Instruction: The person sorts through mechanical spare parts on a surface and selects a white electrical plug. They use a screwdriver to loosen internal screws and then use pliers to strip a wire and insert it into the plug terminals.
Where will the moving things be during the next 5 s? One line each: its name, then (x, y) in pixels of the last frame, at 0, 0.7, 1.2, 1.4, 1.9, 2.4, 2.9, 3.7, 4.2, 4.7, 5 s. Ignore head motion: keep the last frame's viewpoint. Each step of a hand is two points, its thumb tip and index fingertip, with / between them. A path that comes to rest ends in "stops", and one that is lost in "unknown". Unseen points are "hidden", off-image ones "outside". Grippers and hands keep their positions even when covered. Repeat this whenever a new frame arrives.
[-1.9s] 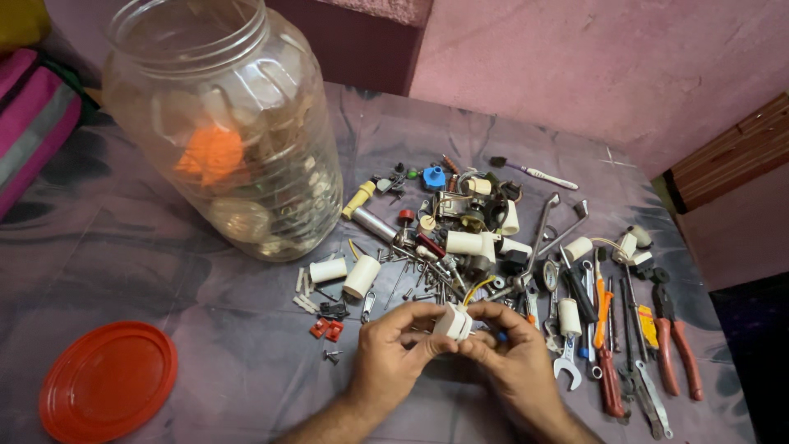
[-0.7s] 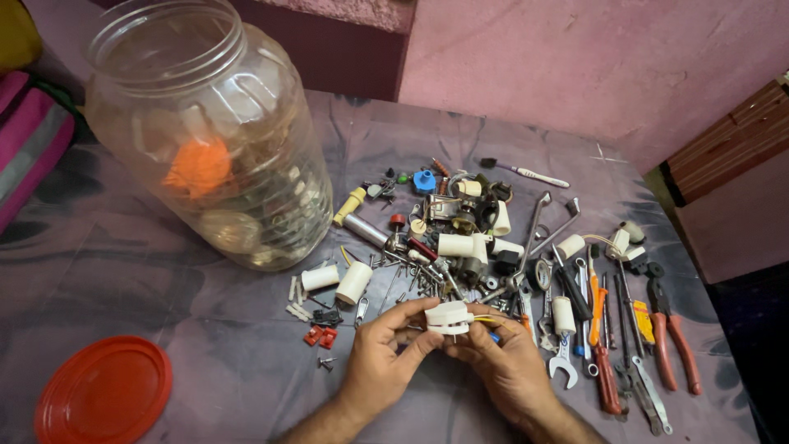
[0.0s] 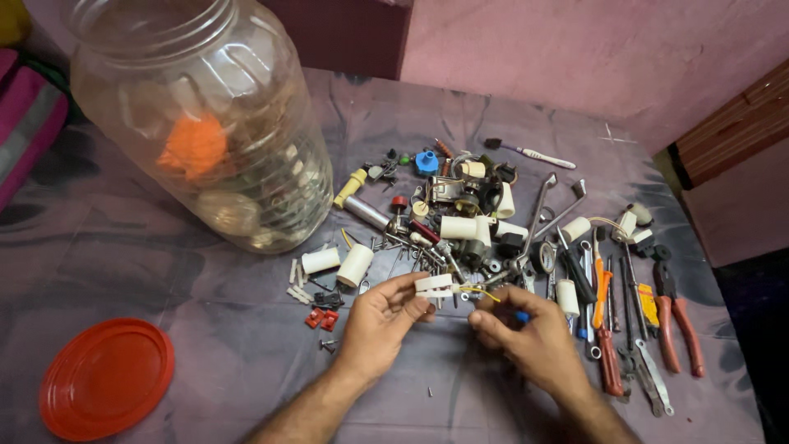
white electrical plug body with wires: (435, 291) (422, 277) (417, 269) (417, 269) (416, 270) (416, 269) (425, 283) (432, 306) (434, 301) (455, 297) (468, 288)
white plug cover: (433, 282) (415, 265) (410, 260) (410, 260) (409, 260) (409, 259) (421, 271) (448, 292) (449, 301) (470, 295) (483, 285)
blue-handled screwdriver: (520, 316) (417, 357) (420, 330) (405, 332) (405, 331) (422, 304) (513, 309) (492, 313) (496, 314) (516, 314) (526, 304)
small metal screw: (429, 392) (429, 392) (429, 392) (404, 361) (441, 344) (462, 334) (476, 327) hidden hidden hidden hidden
left hand: (424, 300)/(429, 276) (407, 281)/(413, 281) (403, 277)/(409, 272) (403, 279)/(408, 273) (402, 278)/(406, 270) (402, 279)/(406, 268) (411, 286)/(416, 283) (424, 309)/(429, 288) (430, 313)/(433, 289) (414, 298)/(428, 286) (418, 312)/(431, 296)
right hand: (475, 317)/(476, 308) (444, 391)/(435, 380) (421, 367)/(424, 353) (408, 372)/(409, 355) (422, 365)/(408, 346) (439, 318)/(432, 309) (482, 293)/(484, 269) (455, 313)/(454, 297) (453, 324)/(462, 288) (466, 318)/(481, 283) (478, 307)/(497, 273)

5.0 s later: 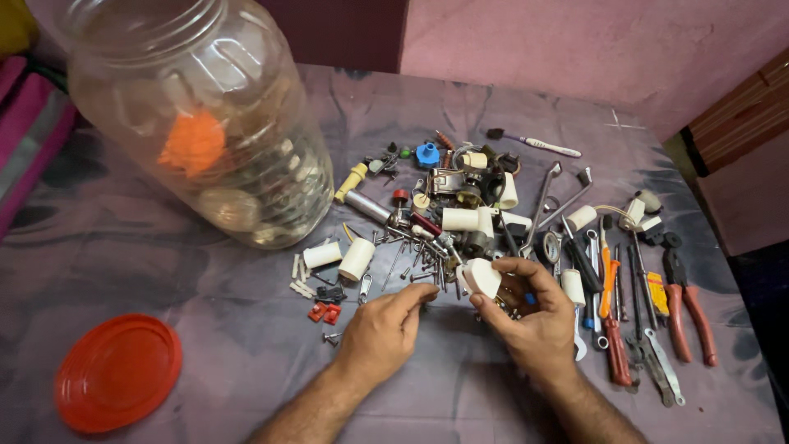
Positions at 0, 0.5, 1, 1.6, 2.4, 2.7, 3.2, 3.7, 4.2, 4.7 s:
white electrical plug body with wires: (469, 281) (445, 297) (433, 291) (410, 270) (421, 277) (447, 263) (451, 261) (443, 255) (439, 256) (443, 262)
white plug cover: (485, 277) (462, 292) (518, 266) (458, 347) stops
blue-handled screwdriver: (528, 296) (507, 305) (487, 304) (464, 302) (499, 300) (512, 299) (515, 297) (498, 301) (508, 305) (497, 320)
left hand: (418, 305)/(431, 289) (446, 321)/(444, 279) (431, 303)/(439, 271) (404, 282)/(410, 248) (414, 284)/(423, 256) (437, 269)/(450, 241) (435, 257)/(456, 237) (420, 247)/(446, 234) (416, 248)/(445, 232) (422, 253)/(449, 237)
right hand: (478, 299)/(498, 266) (463, 315)/(473, 278) (524, 285)/(516, 251) (458, 377)/(459, 329) (484, 306)/(482, 288) (471, 292)/(466, 287) (482, 282)/(481, 291) (470, 298)/(467, 291) (474, 303)/(474, 300) (461, 317)/(468, 313)

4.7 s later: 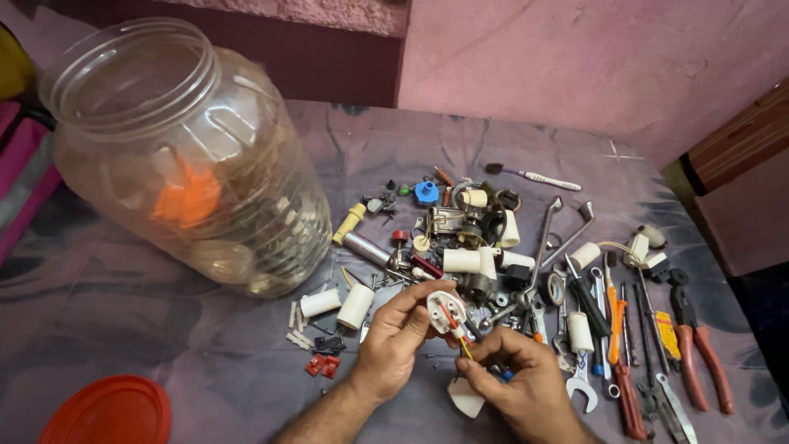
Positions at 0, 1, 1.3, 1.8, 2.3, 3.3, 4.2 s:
white electrical plug body with wires: (445, 312) (428, 332) (426, 337) (430, 341) (431, 344) (411, 325) (416, 318)
blue-handled screwdriver: (504, 372) (540, 345) (533, 342) (520, 352) (524, 350) hidden hidden
left hand: (424, 307)/(451, 287) (449, 329)/(455, 301) (463, 338)/(465, 337) (465, 342)/(471, 337) (466, 348)/(473, 341) (438, 314)/(443, 310) (444, 308)/(449, 298)
right hand: (465, 368)/(473, 364) (509, 328)/(509, 315) (504, 331)/(500, 312) (492, 344)/(489, 329) (488, 338)/(487, 332) (519, 311)/(508, 291) (509, 311)/(511, 301)

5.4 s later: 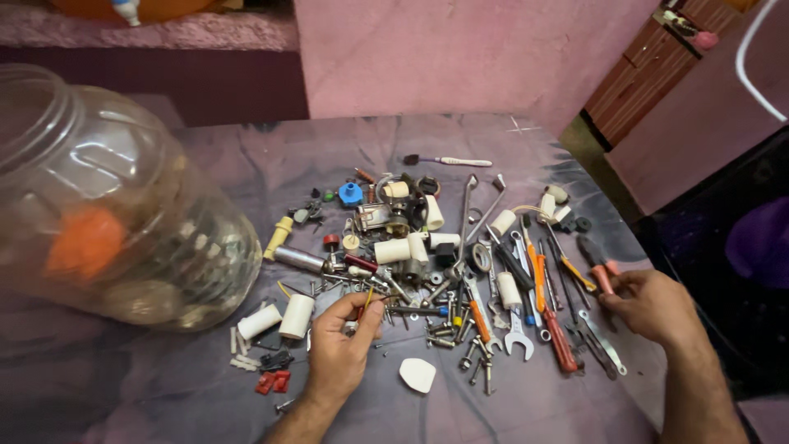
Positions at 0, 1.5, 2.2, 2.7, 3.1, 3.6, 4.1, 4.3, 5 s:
white electrical plug body with wires: (351, 327) (341, 325) (387, 322) (398, 326) (387, 322) (388, 324) hidden hidden hidden
red-handled pliers: (602, 271) (434, 308) (448, 301) (460, 300) (451, 304) (448, 304) stops
left hand: (379, 308)/(383, 301) (370, 297)/(372, 290) (415, 290)/(409, 288) (425, 291)/(422, 282) (420, 294)/(412, 286) (421, 295)/(413, 290) (425, 301)/(416, 295) (425, 299)/(417, 301) (425, 297)/(428, 313)
right hand: (603, 302)/(610, 294) (430, 353)/(422, 306) (434, 330)/(413, 323) (455, 311)/(454, 263) (449, 319)/(452, 261) (447, 316)/(443, 276) (450, 314)/(442, 261) (450, 315)/(434, 267) (435, 322)/(438, 324)

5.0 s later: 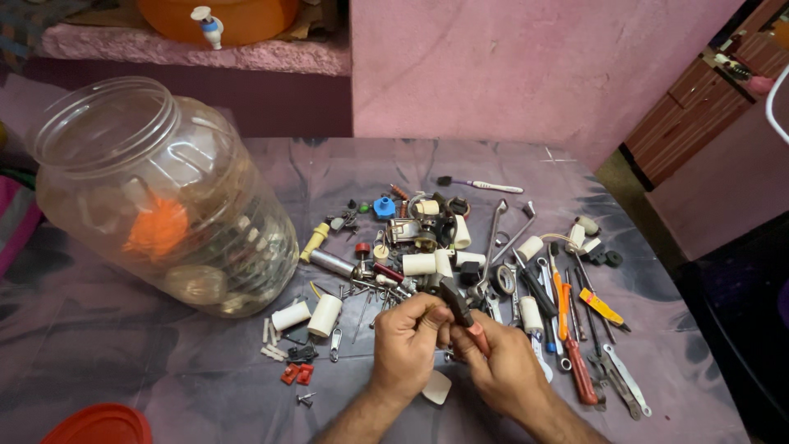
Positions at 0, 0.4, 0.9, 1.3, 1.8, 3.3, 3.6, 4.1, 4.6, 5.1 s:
white electrical plug body with wires: hidden hidden (437, 350) (437, 351) hidden (426, 330) (424, 333) (420, 333) stops
red-handled pliers: (466, 318) (459, 316) (482, 303) (641, 276) (501, 316) (511, 304) (491, 307) (478, 313) stops
left hand: (448, 304)/(450, 320) (441, 301)/(445, 314) (445, 306)/(456, 316) (450, 303)/(462, 309) (450, 322)/(460, 295) (458, 313)/(462, 313) (459, 315)/(463, 307) (448, 307)/(449, 293) (451, 309)/(448, 294) (449, 309)/(441, 299)
right hand: (456, 331)/(458, 334) (448, 333)/(450, 343) (469, 314)/(459, 336) (633, 263)/(612, 244) (472, 336)/(465, 316) (485, 314)/(480, 307) (479, 319)/(464, 300) (463, 329)/(453, 325) (466, 329)/(461, 312) (469, 331)/(471, 285)

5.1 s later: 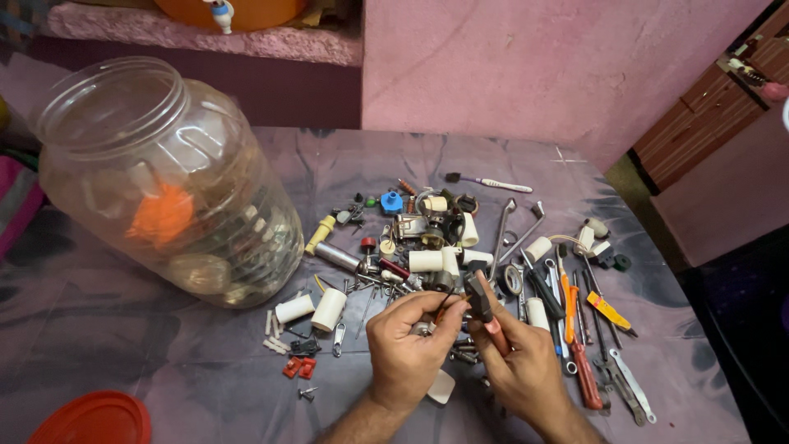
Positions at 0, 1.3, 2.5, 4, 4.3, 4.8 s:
white electrical plug body with wires: (423, 328) (428, 326) (445, 342) (443, 342) (446, 345) (430, 326)
left hand: (459, 305)/(451, 295) (464, 307)/(458, 300) (457, 307)/(464, 320) (457, 302)/(463, 306) stops
right hand: (477, 328)/(480, 282) (479, 333)/(476, 293) (473, 334)/(470, 338) (478, 331)/(474, 289) (479, 332)/(477, 283) (483, 335)/(481, 294)

